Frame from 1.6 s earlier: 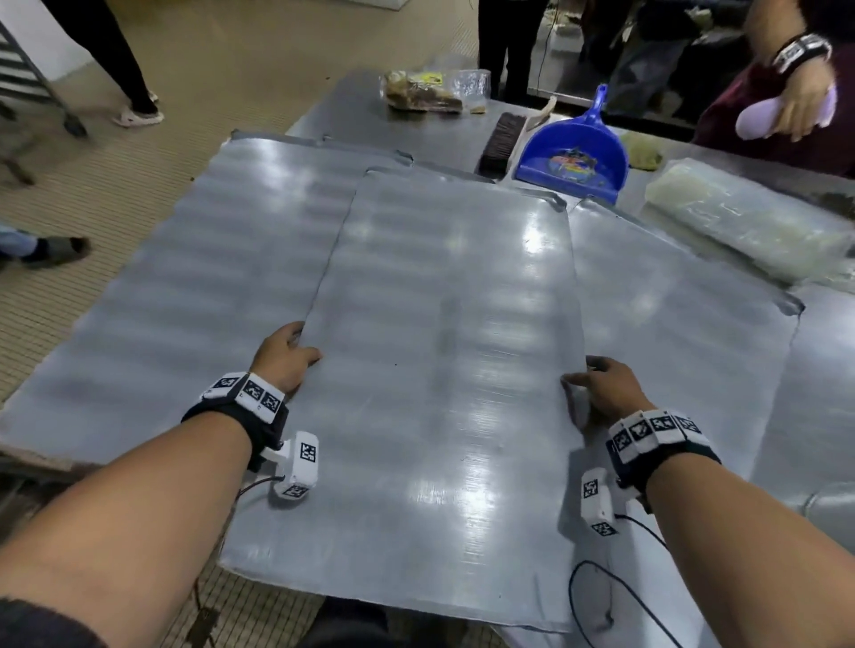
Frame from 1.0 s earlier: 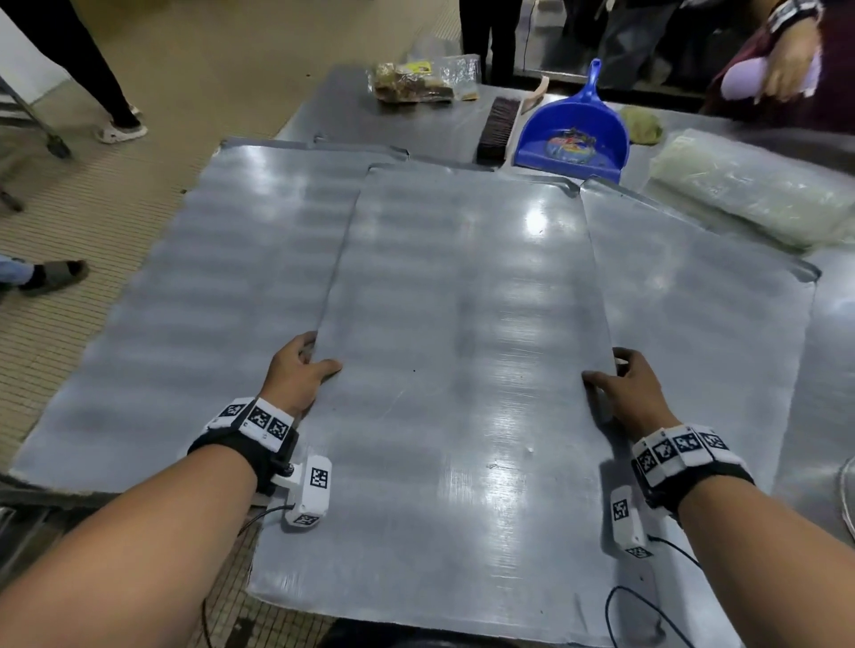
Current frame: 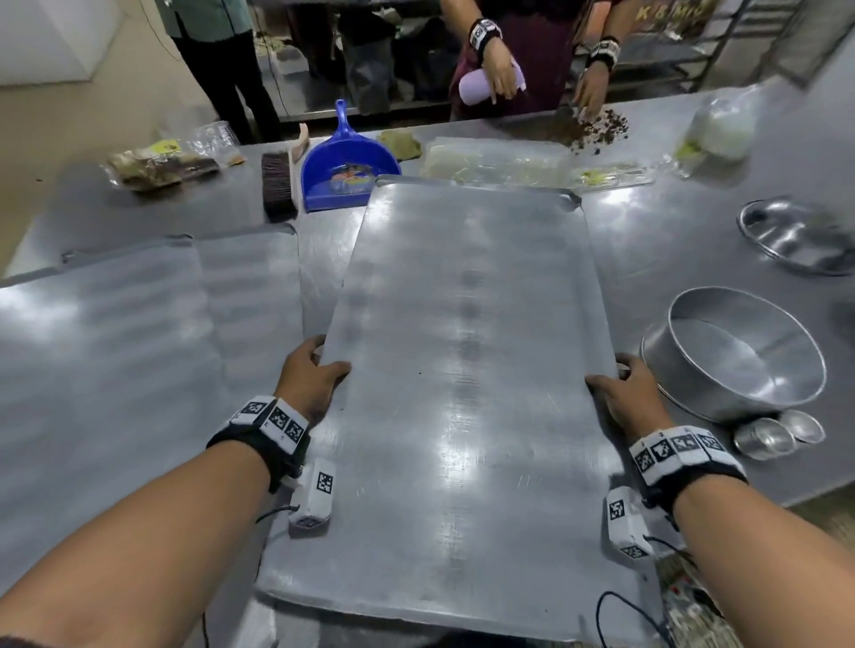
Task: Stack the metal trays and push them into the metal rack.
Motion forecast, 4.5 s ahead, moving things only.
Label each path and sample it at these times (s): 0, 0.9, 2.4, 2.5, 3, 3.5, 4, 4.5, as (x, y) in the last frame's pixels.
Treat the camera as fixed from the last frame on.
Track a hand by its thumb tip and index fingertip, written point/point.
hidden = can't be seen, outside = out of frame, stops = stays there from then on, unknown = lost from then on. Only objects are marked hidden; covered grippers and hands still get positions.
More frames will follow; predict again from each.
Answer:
flat metal tray: (468, 367) (471, 371) (492, 378) (493, 379) (494, 389) (522, 409) (541, 424) (553, 452)
left hand: (350, 368)/(344, 343) (357, 374)/(353, 355) (365, 466)/(347, 484) (364, 478)/(343, 498) (371, 503)/(352, 524) (399, 562)/(371, 589) (411, 621)/outside outside/(388, 645)
right hand: (587, 380)/(608, 361) (587, 389)/(601, 391) (643, 472)/(654, 450) (650, 490)/(661, 467) (677, 523)/(681, 499) (691, 532)/(696, 501) (697, 537)/(699, 501) (710, 569)/(716, 527)

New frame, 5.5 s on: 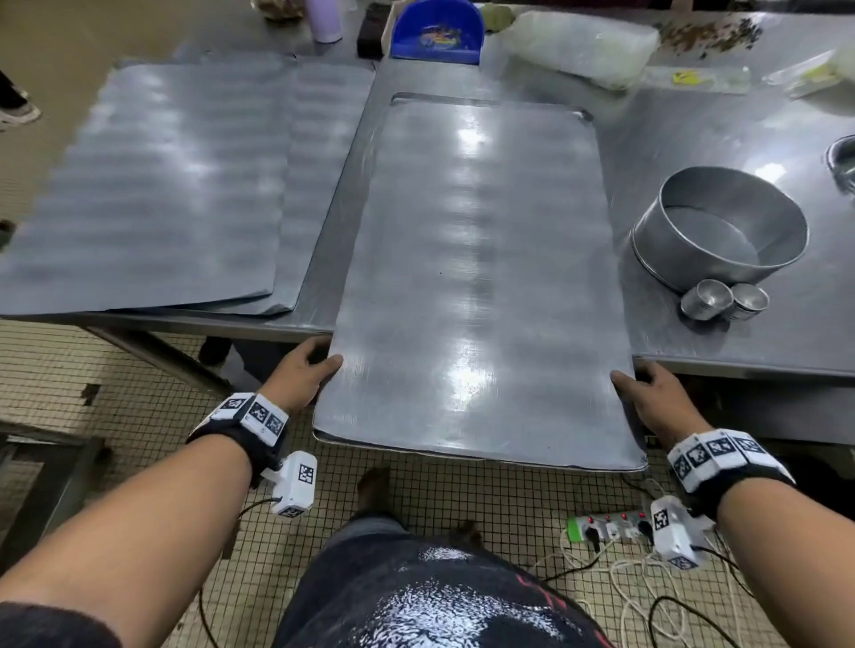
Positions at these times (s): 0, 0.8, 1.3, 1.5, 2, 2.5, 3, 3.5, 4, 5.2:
flat metal tray: (484, 258) (480, 266) (480, 272) (482, 275) (482, 268) (444, 189) outside outside hidden outside
left hand: (342, 359)/(341, 343) (348, 333)/(341, 341) (348, 340)/(342, 333) (352, 339)/(343, 338) (352, 324)/(345, 320) (295, 261)/(275, 252) (44, 122)/(20, 118) outside unknown
right hand: (612, 372)/(616, 366) (618, 356)/(615, 356) (618, 360)/(612, 372) (623, 357)/(619, 363) (623, 344)/(631, 359) (601, 270)/(609, 285) (441, 98)/(464, 110) outside outside outside

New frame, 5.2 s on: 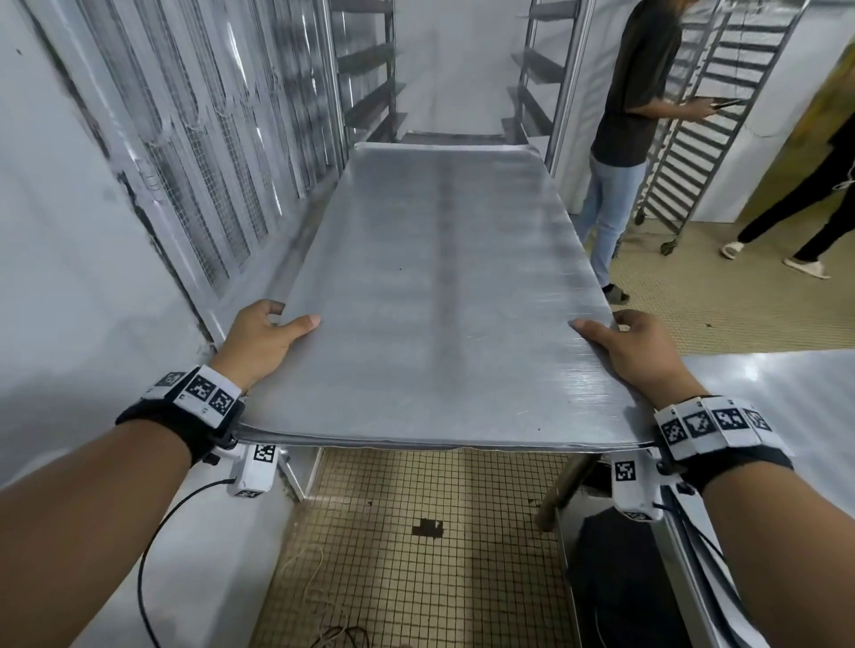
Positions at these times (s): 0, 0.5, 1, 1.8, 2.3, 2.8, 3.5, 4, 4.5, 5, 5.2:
flat metal tray: (448, 267) (427, 234) (434, 207) (448, 165) (447, 157) (444, 157) (441, 144) (441, 139) (439, 138) (440, 132) (441, 124)
left hand: (317, 314)/(291, 304) (331, 268)/(309, 269) (348, 242)/(336, 243) (370, 192)/(360, 193) (379, 175)/(371, 178) (373, 178)/(363, 178) (424, 208)/(422, 199) (428, 194)/(423, 195) (425, 198)/(420, 195) (427, 186)/(423, 184) (431, 173)/(430, 172)
right hand: (577, 319)/(591, 331) (529, 281)/(547, 293) (520, 247)/(536, 255) (513, 193)/(527, 202) (513, 181)/(524, 192) (525, 182)/(537, 190) (446, 214)/(454, 203) (441, 203)/(448, 194) (446, 196)/(451, 193) (448, 183)/(452, 183) (450, 170)/(453, 174)

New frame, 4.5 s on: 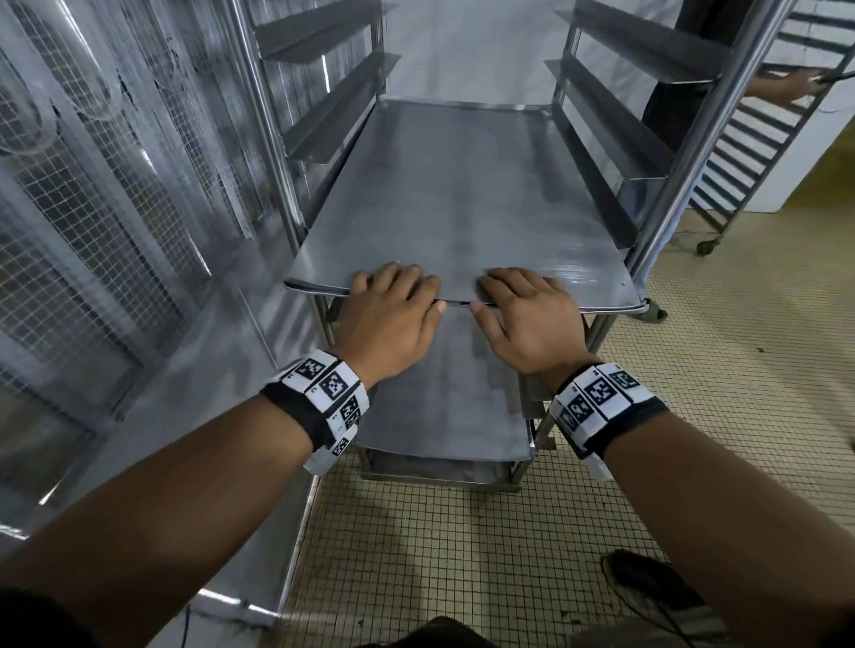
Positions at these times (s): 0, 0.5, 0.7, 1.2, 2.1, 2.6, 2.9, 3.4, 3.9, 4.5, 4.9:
flat metal tray: (464, 190) (462, 170) (463, 150) (459, 145) hidden hidden hidden hidden hidden hidden hidden
left hand: (436, 305)/(427, 289) (439, 270)/(432, 259) (444, 239)/(441, 229) (459, 269)/(446, 229) outside outside outside outside outside outside outside
right hand: (476, 303)/(483, 286) (477, 268)/(482, 259) (479, 235)/(481, 235) (501, 273)/(509, 242) outside outside outside outside outside outside outside

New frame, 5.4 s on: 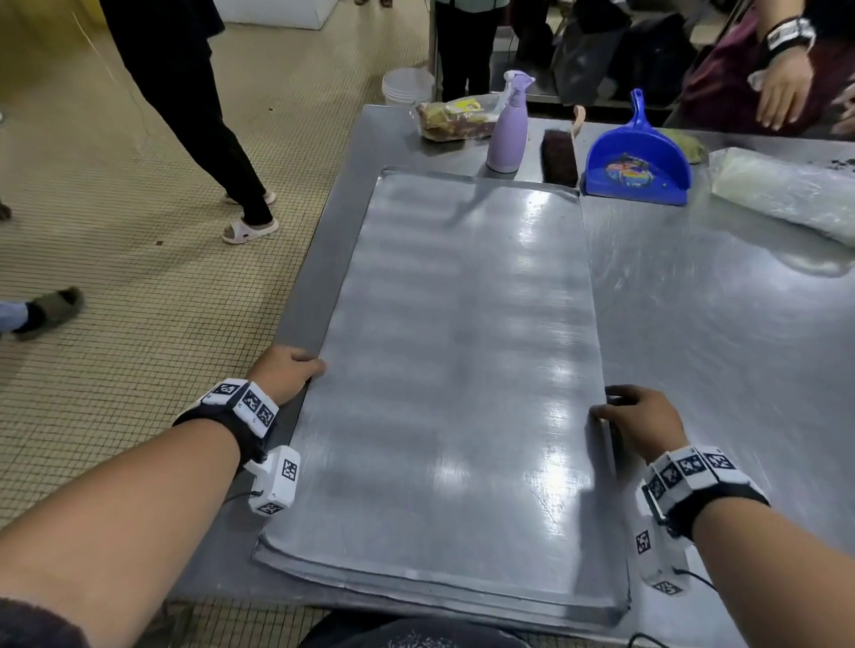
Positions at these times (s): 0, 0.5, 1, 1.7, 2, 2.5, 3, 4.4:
flat metal tray: (462, 354) (480, 356) (506, 375) (491, 395) (481, 407) (502, 454) (518, 451) (601, 592)
left hand: (326, 365)/(324, 372) (357, 391)/(338, 402) (412, 504)/(396, 469) (464, 623)/(450, 591) (460, 625)/(448, 605) outside/(430, 633) (352, 630)/(310, 604) outside
right hand: (592, 411)/(600, 393) (618, 418)/(621, 413) (570, 503)/(574, 496) (533, 625)/(539, 601) (530, 623)/(543, 605) outside outside/(687, 611) outside

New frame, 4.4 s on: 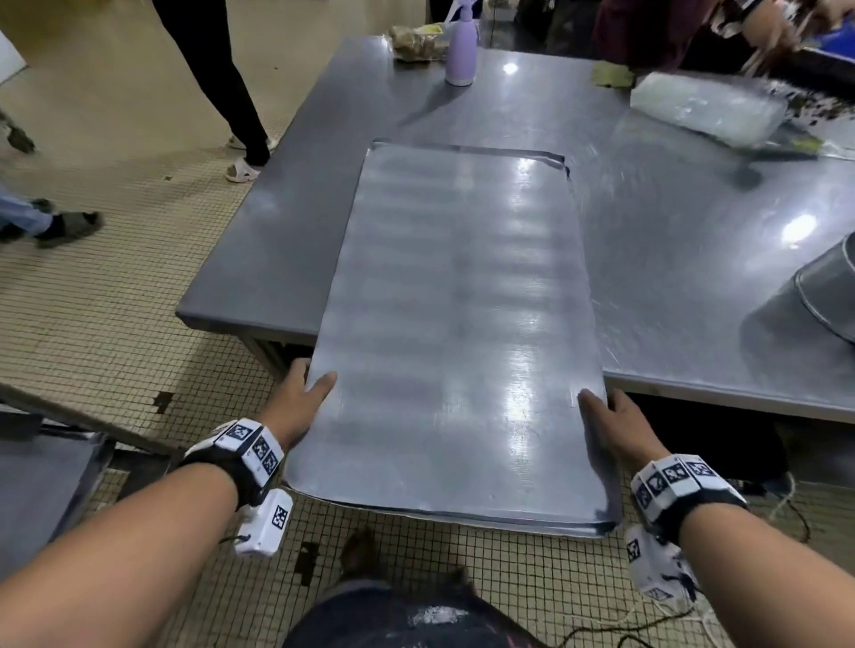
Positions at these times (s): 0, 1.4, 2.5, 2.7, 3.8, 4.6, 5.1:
flat metal tray: (461, 307) (431, 245) (261, 425) (247, 512) outside outside outside
left hand: (334, 371)/(323, 368) (309, 315)/(292, 309) outside outside outside outside outside
right hand: (582, 391)/(587, 401) (561, 295)/(569, 295) (389, 318)/(381, 303) (364, 361)/(352, 343) (167, 446)/(186, 414) (56, 448)/(92, 400) outside/(7, 385)

